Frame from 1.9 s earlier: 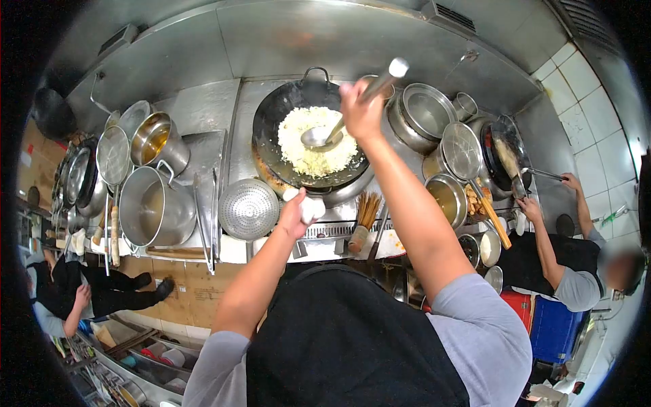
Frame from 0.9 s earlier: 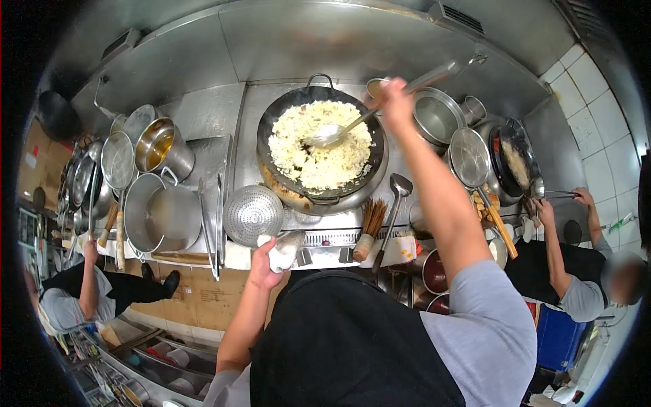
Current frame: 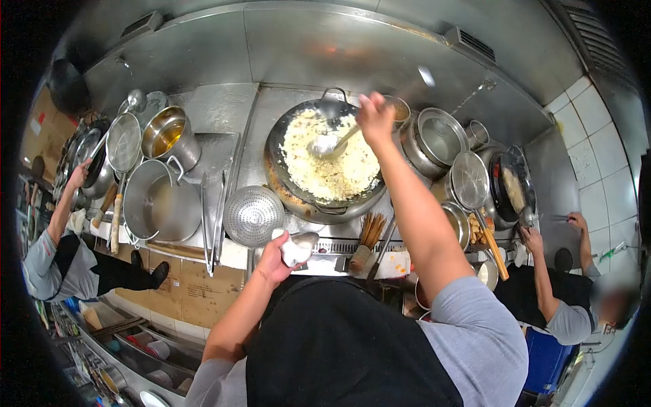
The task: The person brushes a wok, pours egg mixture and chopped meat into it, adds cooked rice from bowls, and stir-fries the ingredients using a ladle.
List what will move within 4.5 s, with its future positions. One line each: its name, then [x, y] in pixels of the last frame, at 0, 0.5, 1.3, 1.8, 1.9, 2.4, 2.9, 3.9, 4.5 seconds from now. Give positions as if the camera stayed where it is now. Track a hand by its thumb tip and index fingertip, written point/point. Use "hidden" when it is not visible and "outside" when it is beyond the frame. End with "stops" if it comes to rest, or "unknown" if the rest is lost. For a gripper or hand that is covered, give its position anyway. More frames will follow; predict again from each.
black wok: [328, 153] [328, 153] [328, 170] [321, 197] [323, 189] [327, 193] [327, 186] [332, 168] [331, 151]
long steel ladle: [361, 124] [374, 113] [389, 150] [400, 126] [411, 148] [411, 153] [395, 166] [379, 148] [438, 113]
white cloth: [297, 248] [302, 238] [327, 231] [312, 276] [317, 267] [325, 260] [327, 237] [325, 232] [310, 220]
egg fried rice: [330, 156] [328, 160] [331, 174] [337, 157] [332, 175] [332, 188] [332, 191] [333, 178] [329, 161]
left hand: [285, 231]/[300, 233] [292, 219]/[306, 220] [325, 217]/[331, 219] [319, 260]/[322, 256] [317, 250]/[321, 247] [326, 249]/[331, 250] [325, 238]/[328, 237] [323, 222]/[324, 222] [314, 208]/[314, 211]
right hand: [368, 96]/[375, 110] [381, 87]/[384, 101] [393, 111]/[408, 128] [418, 79]/[420, 101] [425, 99]/[426, 126] [419, 101]/[421, 128] [401, 126]/[405, 152] [378, 118]/[381, 136] [443, 68]/[445, 98]

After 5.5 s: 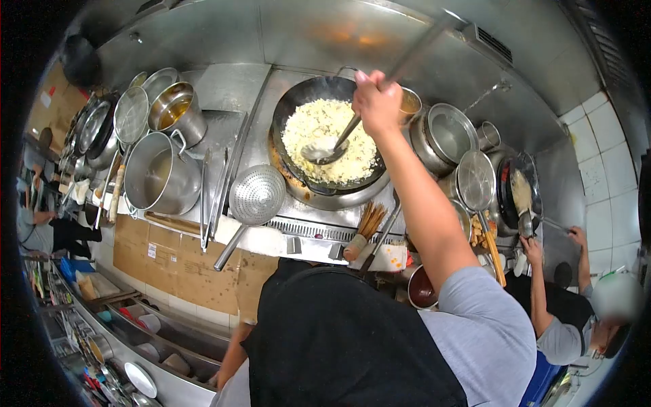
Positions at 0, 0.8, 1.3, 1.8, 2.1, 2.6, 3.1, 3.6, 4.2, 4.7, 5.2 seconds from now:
black wok: [331, 132] [330, 134] [324, 179] [325, 175] [326, 172] [325, 174] [326, 179] [326, 179] [328, 144] [327, 130] [326, 130]
long steel ladle: [364, 110] [384, 121] [395, 141] [402, 149] [416, 114] [430, 115] [431, 110] [415, 115] [410, 127] [361, 174] [345, 205]
white cloth: hidden [311, 199] [327, 242] [321, 244] [312, 257] [308, 260] [312, 266] [314, 262] [311, 209] [311, 222] [311, 249]
egg fried rice: [328, 140] [330, 140] [321, 184] [328, 164] [336, 138] [340, 142] [336, 145] [338, 138] [317, 153] [325, 140] [322, 140]
left hand: [254, 325]/[246, 317] [310, 177]/[315, 183] [325, 220]/[331, 218] [320, 228]/[324, 225] [320, 242]/[323, 241] [316, 245]/[322, 244] [315, 248]/[320, 244] [318, 240]/[322, 240] [312, 200]/[314, 198] [318, 215]/[315, 209] [315, 252]/[309, 233]
right hand: [360, 80]/[369, 96] [389, 99]/[391, 114] [388, 98]/[399, 118] [398, 110]/[406, 135] [440, 74]/[442, 104] [465, 80]/[461, 108] [463, 64]/[464, 94] [442, 59]/[446, 83] [429, 61]/[438, 87] [373, 175]/[373, 184] [326, 246]/[324, 249]

